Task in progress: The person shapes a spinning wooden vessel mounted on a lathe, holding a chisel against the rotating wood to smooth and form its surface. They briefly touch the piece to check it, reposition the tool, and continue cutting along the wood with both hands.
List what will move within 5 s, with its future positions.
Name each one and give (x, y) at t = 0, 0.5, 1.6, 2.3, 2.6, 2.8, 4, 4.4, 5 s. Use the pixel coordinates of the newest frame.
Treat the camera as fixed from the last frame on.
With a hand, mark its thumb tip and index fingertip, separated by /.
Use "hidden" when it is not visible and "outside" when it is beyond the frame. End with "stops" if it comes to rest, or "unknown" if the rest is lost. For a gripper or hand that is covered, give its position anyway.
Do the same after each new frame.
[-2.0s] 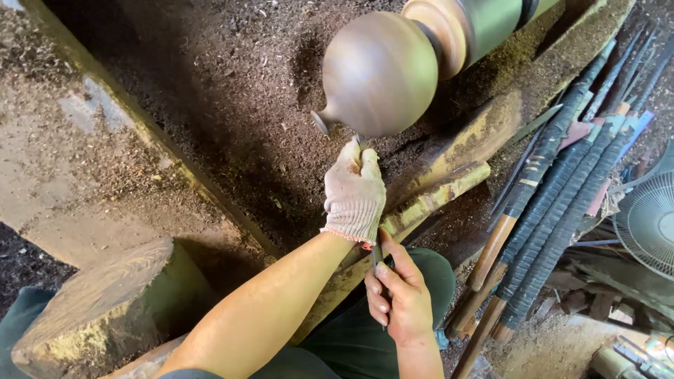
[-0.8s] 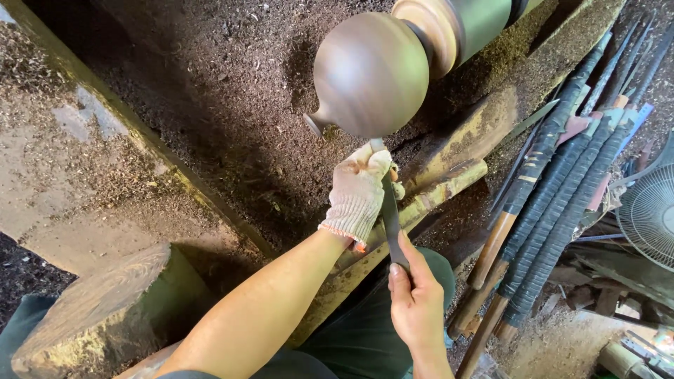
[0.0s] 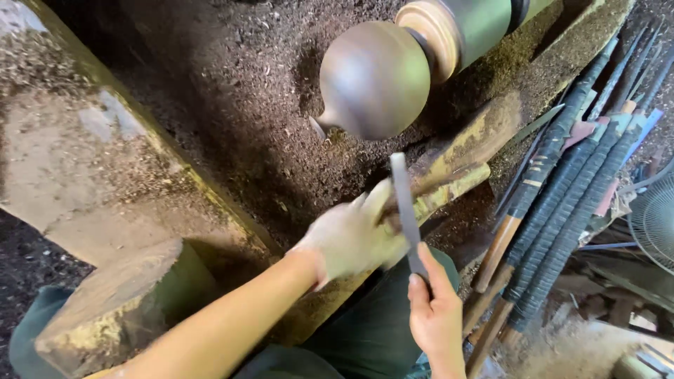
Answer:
flat steel chisel with squared tip: (408, 219) (351, 232) (348, 249) (348, 249) (347, 247) (345, 247) (361, 229) (369, 224) (375, 219)
long wooden tool-rest pole with holes: (311, 263) (262, 259) (273, 278) stops
left hand: (407, 222)/(408, 182) (306, 261)/(314, 220) (355, 152)/(356, 154) (346, 147)/(344, 152) (347, 148)/(348, 153) (351, 148)/(353, 154) (366, 153)/(372, 155) (371, 158)/(378, 164) (382, 159)/(386, 164)
right hand: (415, 277)/(423, 247) (345, 298)/(358, 254) (333, 272)/(349, 235) (350, 270)/(358, 236) (347, 269)/(354, 237) (344, 269)/(352, 237) (355, 274)/(368, 239) (363, 274)/(375, 242) (372, 269)/(384, 235)

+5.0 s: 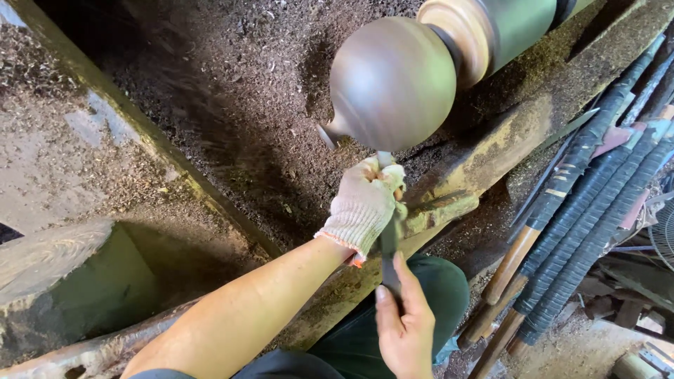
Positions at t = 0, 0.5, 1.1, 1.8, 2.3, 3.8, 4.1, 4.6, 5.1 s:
flat steel chisel with squared tip: (389, 238) (360, 260) (358, 261) (356, 261) (362, 262) (349, 230) (342, 241) (322, 270) (323, 268)
left hand: (401, 175)/(406, 180) (366, 159)/(364, 159) (359, 153)/(357, 155) (363, 156)/(357, 155) (376, 160)/(369, 155) (343, 167)/(347, 178) (341, 163)/(347, 173) (335, 161)/(338, 155) (337, 161)/(342, 164)
right hand: (382, 289)/(398, 256) (359, 286)/(368, 247) (360, 283)/(366, 247) (356, 285)/(364, 250) (356, 289)/(368, 252) (351, 284)/(362, 253) (334, 292)/(347, 256) (323, 291)/(333, 250) (321, 295)/(335, 253)

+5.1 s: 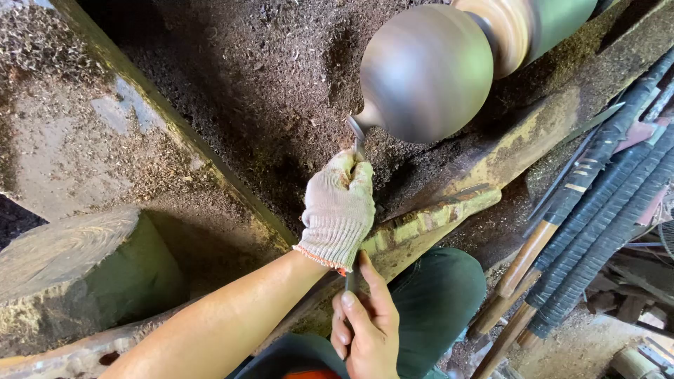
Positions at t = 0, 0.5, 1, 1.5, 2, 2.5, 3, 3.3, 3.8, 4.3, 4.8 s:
flat steel chisel with squared tip: (351, 270) (374, 228) (472, 231) (581, 143) stops
dark steel chisel with pointed tip: (592, 123) (592, 123) (592, 123) (592, 123) (629, 205) (408, 279) (389, 239) (389, 229) (389, 223) stops
left hand: (368, 162)/(372, 166) (366, 165)/(374, 166) (332, 99)/(330, 93) (321, 116)/(317, 99) (368, 282)/(347, 219) (386, 267)/(360, 203) (388, 181)/(396, 186) (384, 164)/(383, 176) (382, 155)/(384, 170) stops
right hand: (347, 296)/(360, 254) (374, 295)/(387, 254) (463, 291)/(467, 259) (547, 194)/(584, 176) (577, 222)/(577, 209) (418, 291)/(449, 237) (377, 290)/(387, 249) (380, 274)/(387, 242) (381, 270)/(386, 240) stops

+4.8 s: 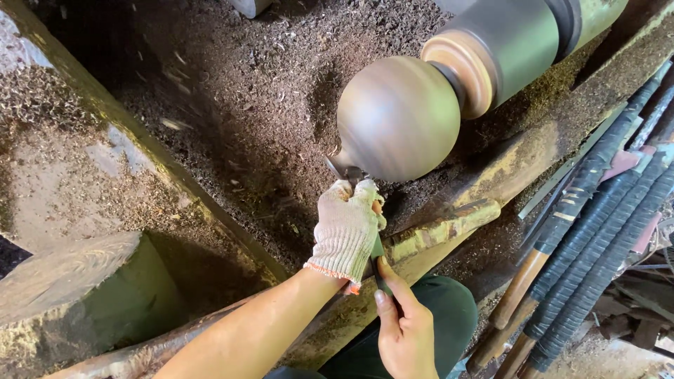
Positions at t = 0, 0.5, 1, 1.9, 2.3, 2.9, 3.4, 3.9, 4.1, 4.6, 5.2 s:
dark steel chisel with pointed tip: (377, 251) (376, 250) (378, 252) (367, 271) (364, 274) (365, 283) (360, 286) (397, 242) (404, 229) (391, 218) (388, 215)
left hand: (370, 180)/(372, 199) (367, 181)/(371, 199) (371, 181)/(372, 203) (367, 189)/(374, 199) (364, 184)/(370, 195) (369, 183)/(373, 194) (372, 184)/(373, 192) (379, 198)/(383, 209) (382, 190)/(388, 190) (357, 189)/(358, 191) (355, 187)/(358, 189)
right hand: (378, 294)/(382, 266) (380, 294)/(382, 266) (380, 294)/(382, 267) (361, 309)/(365, 273) (359, 303)/(361, 269) (362, 304)/(364, 271) (360, 307)/(369, 265) (409, 300)/(416, 252) (441, 272)/(439, 243) (419, 271)/(415, 243) (417, 270)/(414, 241)

